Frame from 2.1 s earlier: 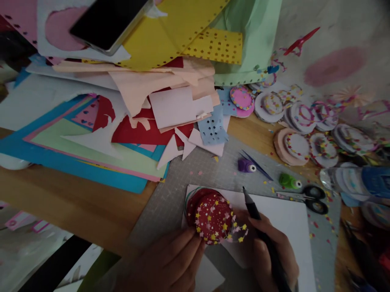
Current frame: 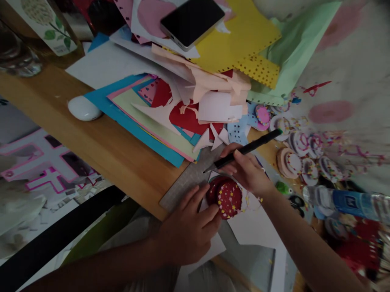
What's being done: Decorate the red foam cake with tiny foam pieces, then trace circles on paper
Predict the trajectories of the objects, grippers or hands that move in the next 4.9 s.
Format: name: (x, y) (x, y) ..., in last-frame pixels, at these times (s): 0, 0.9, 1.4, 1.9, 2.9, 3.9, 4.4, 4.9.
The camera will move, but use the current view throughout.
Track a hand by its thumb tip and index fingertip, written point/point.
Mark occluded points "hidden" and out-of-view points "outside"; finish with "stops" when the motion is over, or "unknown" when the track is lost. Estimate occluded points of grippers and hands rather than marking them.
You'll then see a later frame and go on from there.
red foam cake: (226, 197) (227, 197) (227, 198) (228, 199) (225, 196) (235, 202) (301, 160) (280, 142)
black marker with green tip: (245, 150) (247, 152) (233, 150) (217, 153) (306, 177) (272, 221) (336, 190) (308, 153)
black and green marker cap: hidden hidden hidden hidden hidden (224, 251) (219, 244) (223, 248)
left hand: (213, 233)/(221, 216) (218, 213)/(221, 213) (212, 232)/(221, 216) (214, 233)/(221, 216) (212, 235)/(221, 218) (226, 259)/(223, 247) (221, 250)/(217, 239) (227, 259)/(218, 241)
right hand: (235, 150)/(224, 158) (236, 153)/(225, 159) (213, 164)/(217, 170) (203, 171)/(210, 176) (264, 162)/(258, 158) (238, 230)/(266, 219) (296, 174)/(331, 180) (288, 147)/(303, 149)

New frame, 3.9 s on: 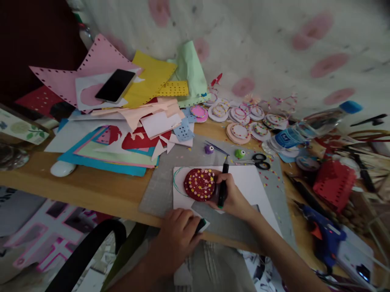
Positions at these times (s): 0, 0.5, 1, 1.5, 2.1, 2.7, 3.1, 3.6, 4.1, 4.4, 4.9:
red foam cake: (200, 184) (227, 131) (214, 126) stops
black marker with green tip: (224, 182) (253, 138) (230, 123) (255, 186) (197, 173) (198, 175) (202, 174) (206, 173) (221, 162) (226, 163) (210, 166)
black and green marker cap: (200, 225) (195, 221) (197, 222) (172, 205) (159, 201) stops
left hand: (202, 230)/(201, 223) (195, 224)/(195, 220) (197, 227)/(197, 221) (171, 209)/(174, 205) (156, 207)/(161, 200) (159, 205)/(163, 199) stops
right hand: (205, 203)/(218, 183) (226, 142)/(247, 134) (217, 127)/(227, 122) (249, 178)/(243, 169) (181, 171)/(194, 175) (184, 177)/(196, 178) (191, 180)/(199, 178) (197, 180)/(204, 176) (206, 160)/(215, 165) (209, 154)/(210, 156) (193, 160)/(202, 166)

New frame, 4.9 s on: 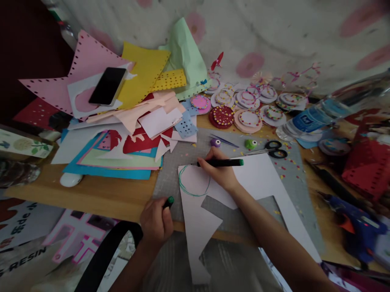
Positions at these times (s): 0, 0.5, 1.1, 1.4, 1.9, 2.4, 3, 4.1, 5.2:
black marker with green tip: (218, 163) (217, 164) (224, 163) (232, 161) (237, 158) (235, 161) (224, 173) (225, 172) (211, 173)
right hand: (199, 158)/(209, 164) (196, 161)/(207, 165) (205, 158)/(215, 164) (211, 157)/(222, 162) (217, 158)/(228, 162) (217, 166)/(228, 166) (208, 182)/(219, 180) (208, 179)/(220, 178) (196, 168)/(206, 173)

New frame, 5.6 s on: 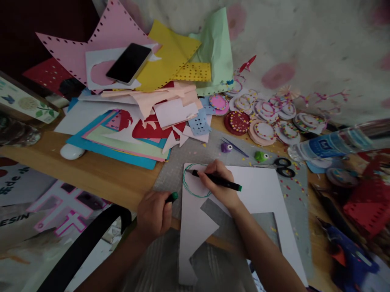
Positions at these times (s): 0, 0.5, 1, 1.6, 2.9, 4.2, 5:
black marker with green tip: (216, 179) (216, 179) (220, 183) (225, 182) (231, 180) (244, 177) (309, 223)
black and green marker cap: (172, 197) (172, 197) (172, 197) (172, 197) (172, 197) (172, 196) (192, 172)
left hand: (168, 202)/(174, 198) (168, 202)/(174, 198) (168, 202)/(175, 197) (168, 202)/(174, 198) (168, 201)/(173, 196) (169, 201)/(174, 196) (191, 176)/(196, 169)
right hand: (200, 172)/(209, 177) (200, 173)/(210, 179) (201, 178)/(214, 185) (205, 181)/(221, 186) (211, 172)/(213, 172) (221, 183)/(230, 187) (281, 203)/(279, 209)

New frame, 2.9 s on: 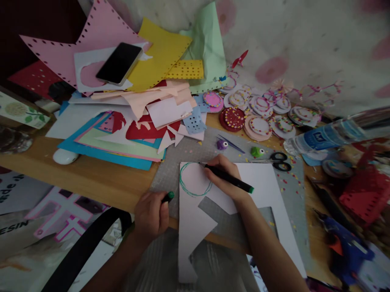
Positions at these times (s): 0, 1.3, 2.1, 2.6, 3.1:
black marker with green tip: (227, 177) (239, 174) (305, 215) (353, 237) (389, 287)
black and green marker cap: (168, 197) (169, 197) (188, 172) (221, 176) (242, 212)
left hand: (165, 202)/(170, 197) (166, 201)/(171, 196) (187, 176)/(192, 168) (223, 180)/(216, 172) (241, 220)/(243, 210)
right hand: (207, 170)/(210, 170) (218, 181)/(226, 184) (278, 198)/(276, 203) (323, 211)/(298, 204) (360, 251)/(315, 244)

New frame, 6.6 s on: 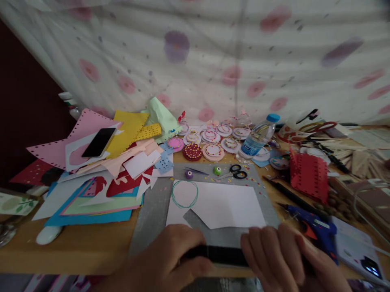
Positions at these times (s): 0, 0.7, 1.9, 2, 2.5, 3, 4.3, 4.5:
black marker with green tip: (244, 257) (271, 178) (269, 187) stops
black utility knife: (291, 195) hidden (287, 213) (275, 231) (220, 222) (205, 206) (180, 210) (180, 210)
left hand: (213, 267)/(202, 263) (187, 213)/(192, 204) (172, 259)/(187, 236) (172, 263)/(189, 239) (193, 284)/(207, 250) (191, 257)/(179, 257) (178, 257)/(161, 248) (179, 260)/(163, 254)
right hand: (294, 239)/(267, 262) (282, 183)/(281, 182) (268, 200)/(266, 208) (258, 207)/(254, 217) (215, 215)/(216, 219) (205, 211)/(210, 215) (193, 236)/(182, 205) (193, 238)/(182, 206)

